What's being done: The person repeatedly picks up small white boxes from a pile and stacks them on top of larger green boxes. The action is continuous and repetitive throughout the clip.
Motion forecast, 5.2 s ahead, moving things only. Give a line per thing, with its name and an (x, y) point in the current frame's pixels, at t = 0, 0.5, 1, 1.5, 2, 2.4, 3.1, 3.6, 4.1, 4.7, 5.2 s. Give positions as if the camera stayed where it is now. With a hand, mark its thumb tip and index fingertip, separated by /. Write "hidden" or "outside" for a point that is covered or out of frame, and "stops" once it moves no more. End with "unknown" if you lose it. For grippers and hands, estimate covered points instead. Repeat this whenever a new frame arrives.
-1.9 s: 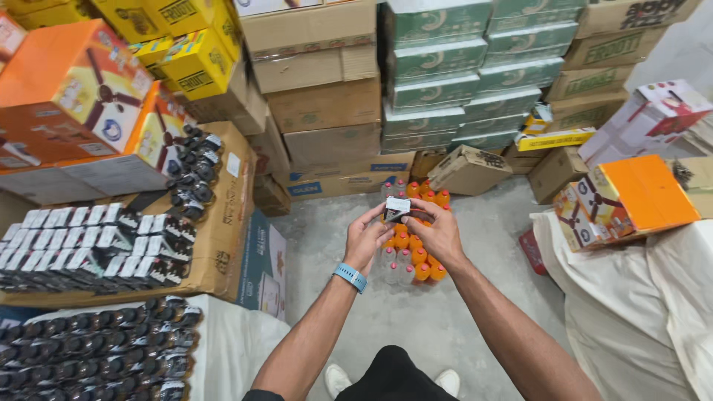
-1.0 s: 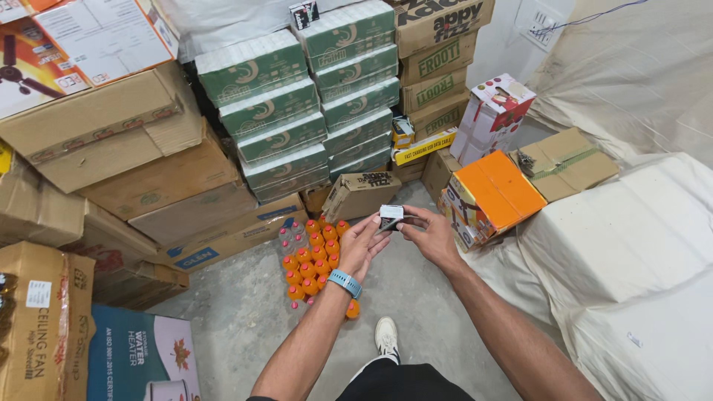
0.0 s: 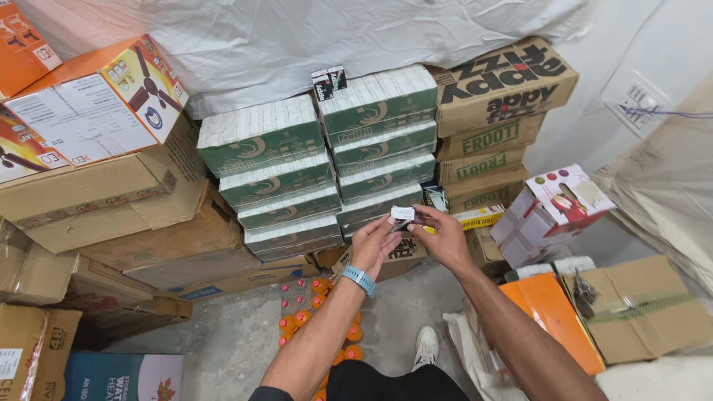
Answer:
small black and white drink carton: (402, 217) (391, 162) (358, 108) (343, 78) (342, 73) (341, 81) stops
left hand: (394, 218)/(391, 215) (382, 167)/(380, 164) (360, 118)/(354, 113) (356, 83)/(344, 78) (354, 79)/(344, 75) (353, 101)/(344, 90) (327, 194)/(320, 174) (271, 302)/(265, 273) outside/(200, 391) outside outside
right hand: (411, 230)/(415, 207) (402, 168)/(401, 149) (366, 115)/(365, 98) (352, 83)/(349, 69) (356, 77)/(354, 63) (366, 83)/(365, 71) (352, 167)/(345, 150) (307, 258)/(302, 234) (267, 381)/(258, 339) outside outside

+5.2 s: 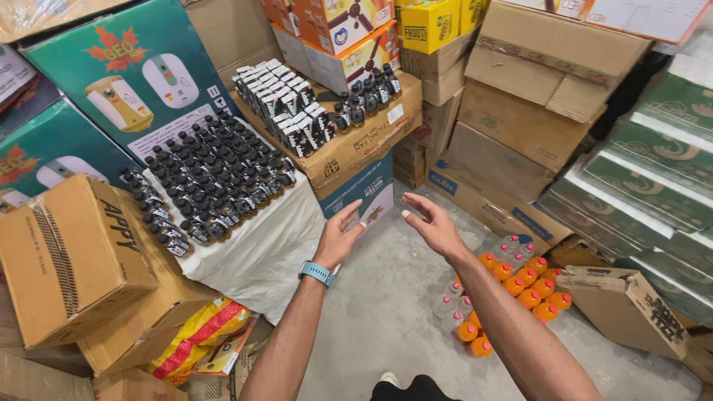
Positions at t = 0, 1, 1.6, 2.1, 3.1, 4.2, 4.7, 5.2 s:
small black and white drink carton: hidden (291, 99) (291, 99) (297, 103) (436, 170) outside outside outside
left hand: (364, 226)/(362, 200) (298, 138)/(291, 123) (295, 111)/(284, 103) (299, 119)/(291, 107) (424, 160)/(426, 160) outside outside outside
right hand: (402, 215)/(403, 193) (316, 134)/(318, 118) (297, 109)/(303, 95) (301, 108)/(303, 91) (435, 180)/(451, 165) outside outside outside

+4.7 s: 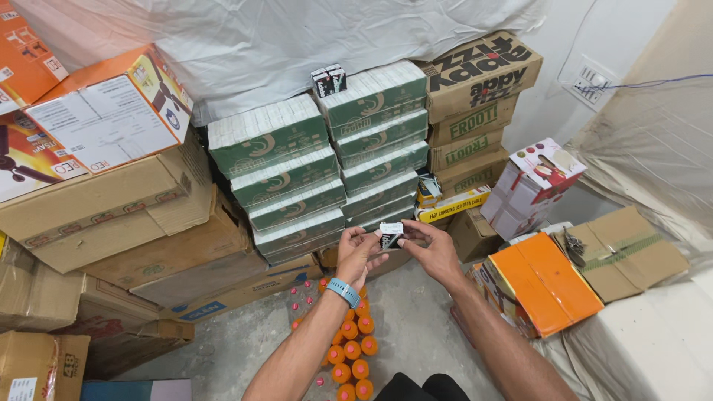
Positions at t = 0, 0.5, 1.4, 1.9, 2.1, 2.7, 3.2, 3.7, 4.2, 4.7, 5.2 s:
small black and white drink carton: (391, 234) (379, 162) (333, 92) (327, 86) (327, 85) (321, 86) stops
left hand: (381, 230)/(364, 231) (372, 160)/(369, 163) (327, 91)/(324, 94) (321, 86)/(319, 91) (320, 86)/(317, 92) (345, 116)/(339, 105) (369, 170)/(359, 159) (318, 252)/(303, 237) outside outside outside
right hand: (401, 243)/(403, 221) (389, 168)/(388, 152) (341, 97)/(341, 86) (335, 92)/(335, 83) (338, 89)/(337, 81) (370, 101)/(366, 92) (394, 148)/(385, 136) (345, 218)/(332, 206) (229, 376)/(211, 363) outside outside

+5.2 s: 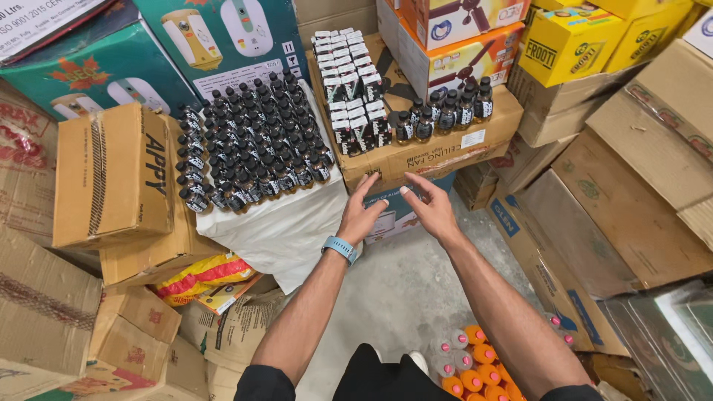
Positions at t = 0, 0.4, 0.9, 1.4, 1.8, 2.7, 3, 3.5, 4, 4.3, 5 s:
small black and white drink carton: (372, 86) (372, 86) (375, 80) (398, 75) (456, 109) outside outside outside outside outside outside
left hand: (386, 202)/(378, 172) (367, 132)/(358, 108) (374, 93)/(366, 78) (389, 85)/(391, 63) (438, 113)/(453, 95) outside outside outside outside outside outside
right hand: (400, 193)/(403, 174) (386, 133)/(393, 112) (381, 91)/(391, 75) (401, 84)/(414, 71) (458, 122)/(477, 108) outside outside outside outside outside outside

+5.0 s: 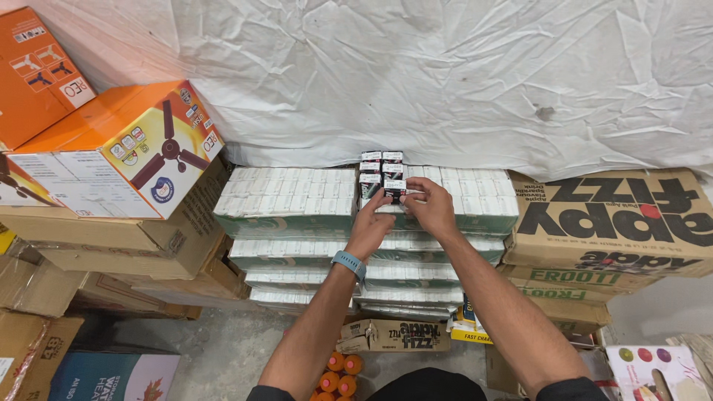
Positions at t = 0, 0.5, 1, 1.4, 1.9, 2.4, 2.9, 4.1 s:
left hand: (390, 221)/(381, 190) (391, 223)/(378, 187) (377, 247)/(383, 217) (322, 291)/(333, 265) (236, 395)/(241, 371) outside outside outside
right hand: (405, 201)/(406, 180) (400, 197)/(404, 178) (400, 215)/(398, 201) (355, 275)/(347, 258) outside/(255, 379) outside outside outside

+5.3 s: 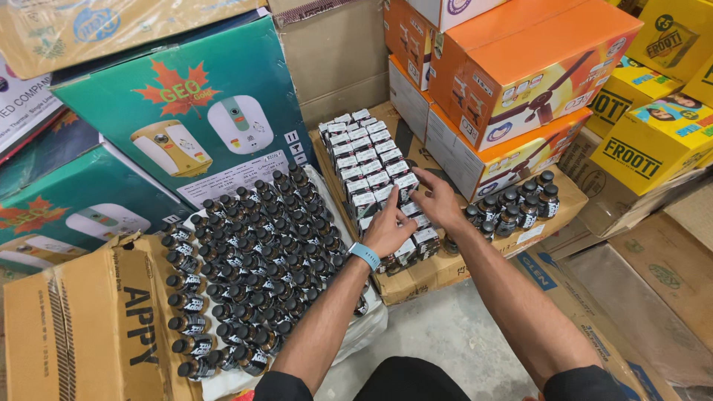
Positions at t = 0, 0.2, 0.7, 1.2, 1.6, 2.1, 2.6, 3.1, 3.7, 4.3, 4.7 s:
small black and white drink carton: (407, 185) (408, 185) (447, 194) (540, 275) outside outside hidden hidden hidden hidden hidden
left hand: (413, 224)/(395, 188) (414, 224)/(397, 187) (429, 213)/(424, 181) (520, 269)/(524, 244) outside/(641, 377) outside outside unknown
right hand: (411, 192)/(414, 165) (414, 194)/(417, 169) (450, 201)/(463, 178) (534, 283)/(555, 255) outside outside outside unknown

